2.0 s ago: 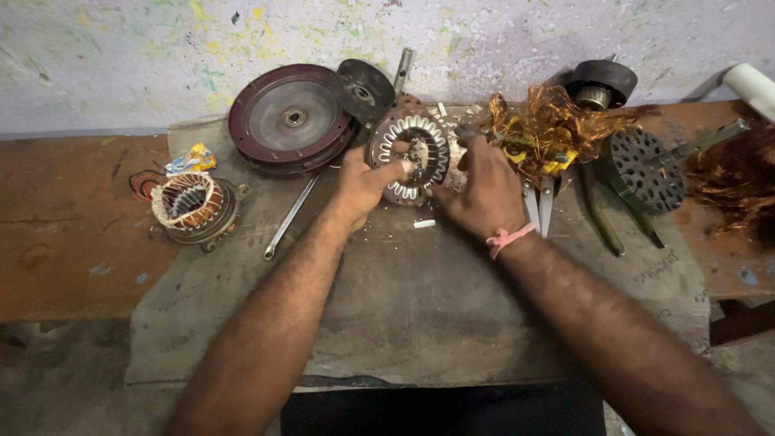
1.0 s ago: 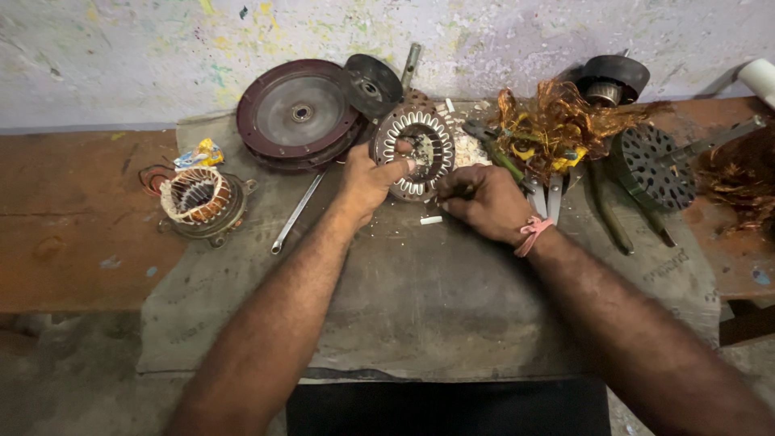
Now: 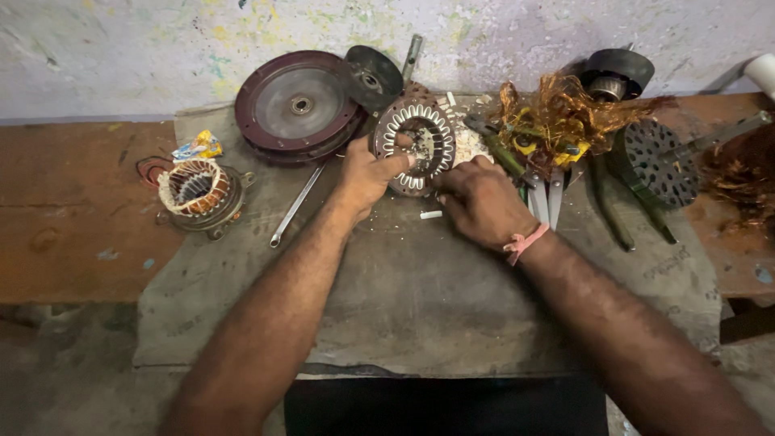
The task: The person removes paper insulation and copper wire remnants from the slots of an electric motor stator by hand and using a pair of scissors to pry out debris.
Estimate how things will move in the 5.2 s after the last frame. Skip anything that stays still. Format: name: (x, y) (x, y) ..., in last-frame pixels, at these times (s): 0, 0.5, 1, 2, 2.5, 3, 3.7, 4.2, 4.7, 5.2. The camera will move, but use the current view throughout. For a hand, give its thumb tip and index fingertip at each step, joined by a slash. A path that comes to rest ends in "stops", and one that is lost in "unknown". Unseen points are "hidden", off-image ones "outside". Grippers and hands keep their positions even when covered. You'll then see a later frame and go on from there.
stator ring with white slot insulation: (413, 147) (430, 154) (429, 153) (449, 179) (442, 178) (441, 177) (443, 174) (443, 173) (443, 166) (447, 159)
left hand: (411, 161)/(409, 144) (420, 177)/(426, 150) (419, 176)/(425, 146) (424, 167)/(422, 158) (418, 181)/(421, 173) (413, 177)/(423, 173) (444, 208)/(429, 185) (449, 204)/(444, 181) (417, 133)/(422, 164) (441, 188)/(437, 181)
right hand: (448, 203)/(434, 186) (439, 189)/(477, 100) (440, 187)/(468, 105) (471, 167)/(470, 143) (470, 170)/(474, 139) (465, 169)/(476, 126) (466, 167)/(475, 126) (464, 165)/(475, 126) (465, 162)/(479, 119) (462, 156)/(482, 119)

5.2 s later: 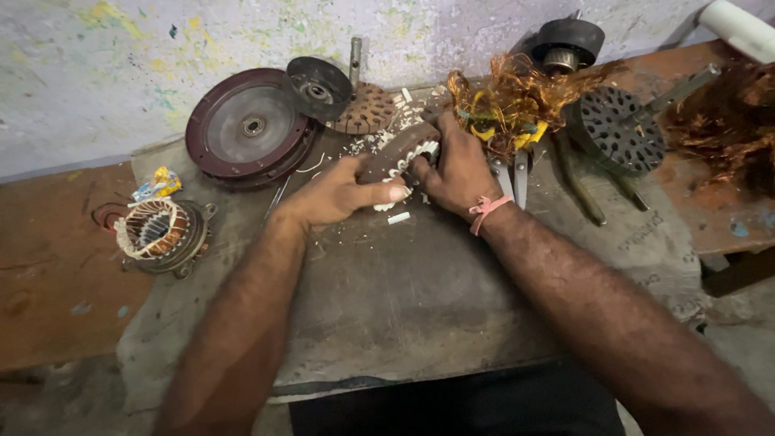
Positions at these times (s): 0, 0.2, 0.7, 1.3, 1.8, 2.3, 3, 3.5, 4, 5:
stator ring with white slot insulation: (401, 163) (386, 152) (378, 156) (374, 162) stops
left hand: (396, 194)/(397, 186) (372, 159)/(379, 170) (364, 159)/(373, 166) (369, 175)/(372, 159) (357, 178)/(376, 146) (357, 177)/(375, 147) (358, 178)/(376, 150) (355, 178)/(375, 150) (358, 178)/(377, 151) (356, 174)/(371, 153)
right hand: (416, 158)/(429, 119) (411, 152)/(435, 120) (399, 194)/(400, 188) (464, 131)/(465, 113) (407, 192)/(411, 110) (403, 191)/(410, 113) (403, 189)/(411, 119) (399, 192)/(412, 119) (401, 190)/(409, 121) (412, 176)/(419, 142)

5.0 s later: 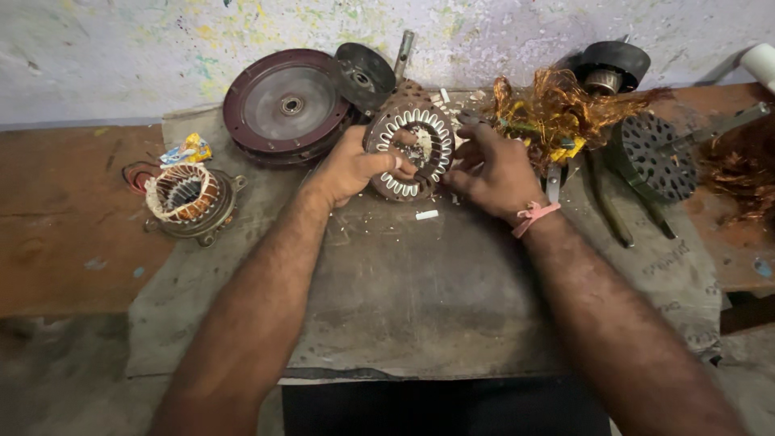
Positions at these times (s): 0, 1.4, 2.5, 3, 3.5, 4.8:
tangled bundle of copper wire: (558, 111) (558, 111) (554, 112) (589, 98) (570, 110) (570, 110)
green-handled pliers: (493, 139) (493, 139) (493, 139) (493, 139) (468, 138) (532, 123)
left hand: (396, 162)/(412, 144) (388, 162)/(403, 145) (414, 155)/(375, 70) (412, 163)/(396, 85) (421, 174)/(406, 84) (423, 162)/(393, 124)
right hand: (451, 172)/(463, 138) (445, 193)/(438, 184) (486, 138)/(505, 99) (551, 114)/(561, 111) (479, 124)/(498, 112) (549, 86)/(564, 69)

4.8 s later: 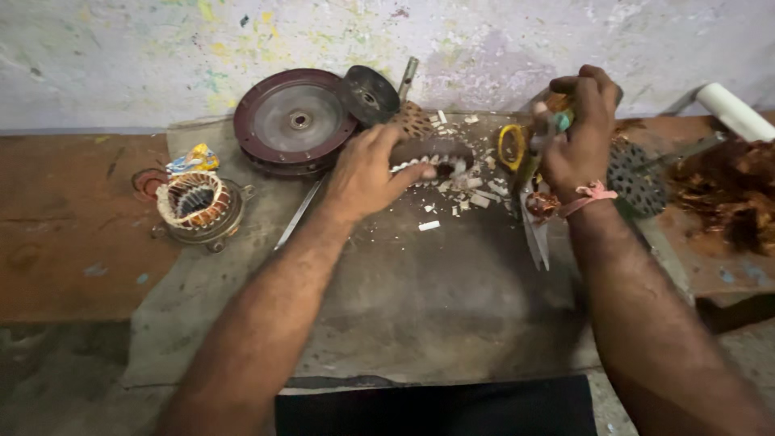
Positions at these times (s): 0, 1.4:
green-handled pliers: (547, 136) (564, 156)
left hand: (434, 174)/(403, 140) (410, 178)/(424, 142)
right hand: (547, 109)/(559, 95) (534, 162)/(523, 170)

